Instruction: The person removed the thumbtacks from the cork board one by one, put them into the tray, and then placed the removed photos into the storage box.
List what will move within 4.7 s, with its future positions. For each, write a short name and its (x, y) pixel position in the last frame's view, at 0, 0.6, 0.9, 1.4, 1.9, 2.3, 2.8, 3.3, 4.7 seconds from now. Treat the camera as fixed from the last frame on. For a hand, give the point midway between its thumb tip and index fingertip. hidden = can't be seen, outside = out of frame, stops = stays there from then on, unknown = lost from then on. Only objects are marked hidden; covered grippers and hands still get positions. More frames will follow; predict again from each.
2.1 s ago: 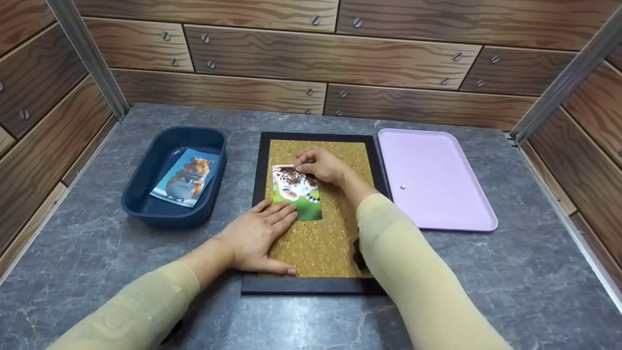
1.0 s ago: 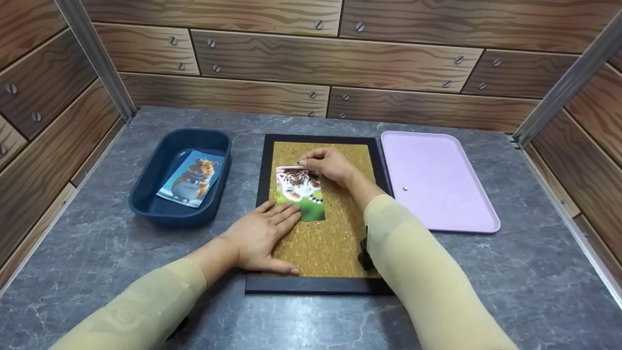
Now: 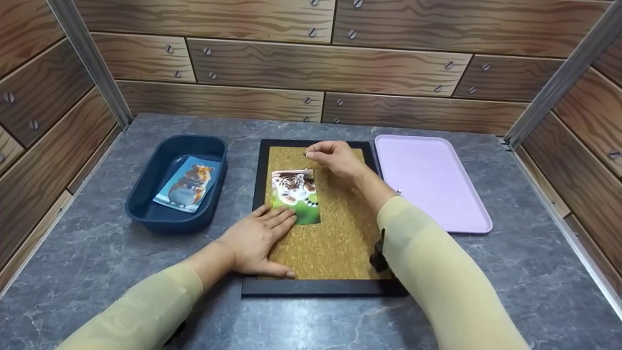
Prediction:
small metal thumbtack: (305, 155) (327, 145) (340, 141) (363, 142) (379, 146) (390, 151) (403, 157) (412, 166) (416, 187)
right hand: (316, 161) (338, 152) (350, 149) (373, 150) (387, 152) (398, 158) (410, 164) (420, 172) (423, 190)

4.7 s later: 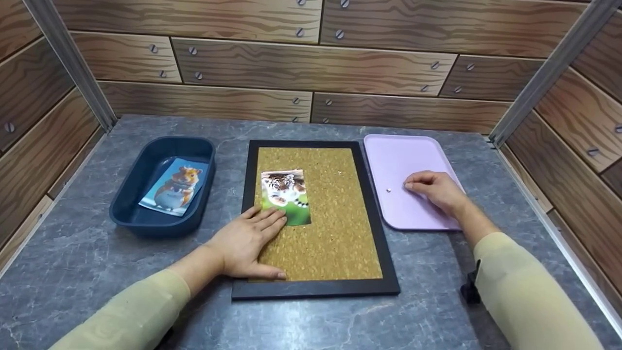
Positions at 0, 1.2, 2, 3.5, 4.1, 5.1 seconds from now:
right hand: (412, 188) (412, 176) (378, 159) (316, 175) (312, 182) (309, 179)

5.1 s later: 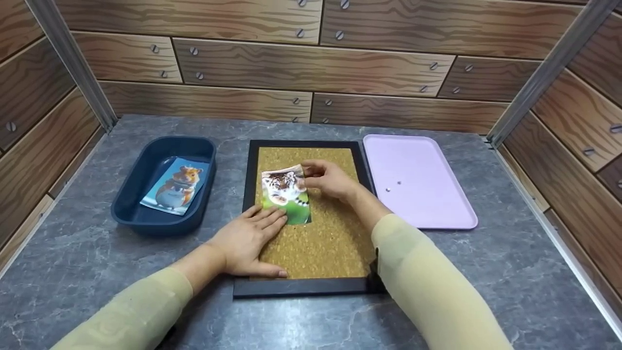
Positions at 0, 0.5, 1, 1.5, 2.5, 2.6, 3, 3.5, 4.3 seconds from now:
right hand: (309, 179) (312, 176) (314, 185) (313, 193) (312, 198) (312, 198) (312, 198) (313, 198) (314, 192)

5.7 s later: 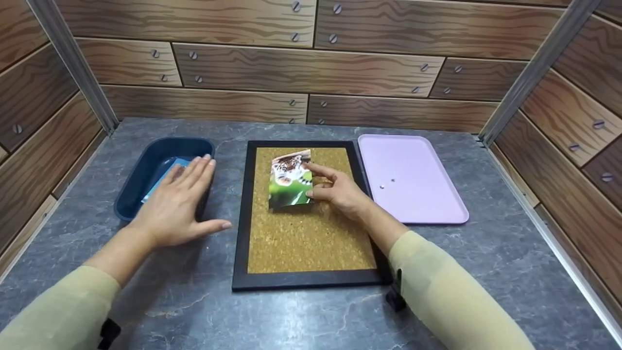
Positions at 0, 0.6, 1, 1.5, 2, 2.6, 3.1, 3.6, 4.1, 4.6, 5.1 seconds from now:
tiger photo: (291, 179) (290, 177) (290, 176) (289, 174) (288, 173) (284, 171) (271, 167) (246, 156) (230, 152) (217, 148) (209, 147)
left hand: (235, 196) (190, 191) (173, 197) (160, 202) (162, 204) (163, 204) (169, 205) unknown
right hand: (315, 184) (316, 183) (317, 181) (315, 180) (314, 179) (310, 176) (299, 171) (276, 163) (260, 157) (248, 155) (240, 153)

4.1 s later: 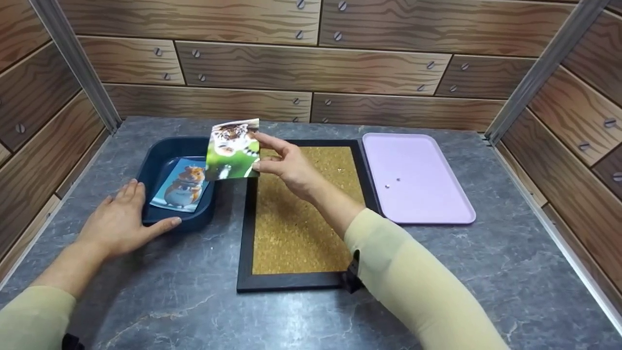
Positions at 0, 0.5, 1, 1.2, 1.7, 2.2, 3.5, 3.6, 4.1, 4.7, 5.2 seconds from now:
tiger photo: (233, 151) (221, 147) (212, 146) (208, 149) (198, 155) (192, 163) (181, 171) (181, 173) (184, 182) stops
right hand: (264, 157) (252, 154) (243, 153) (239, 155) (229, 160) (222, 166) (207, 172) (208, 172) (213, 173) stops

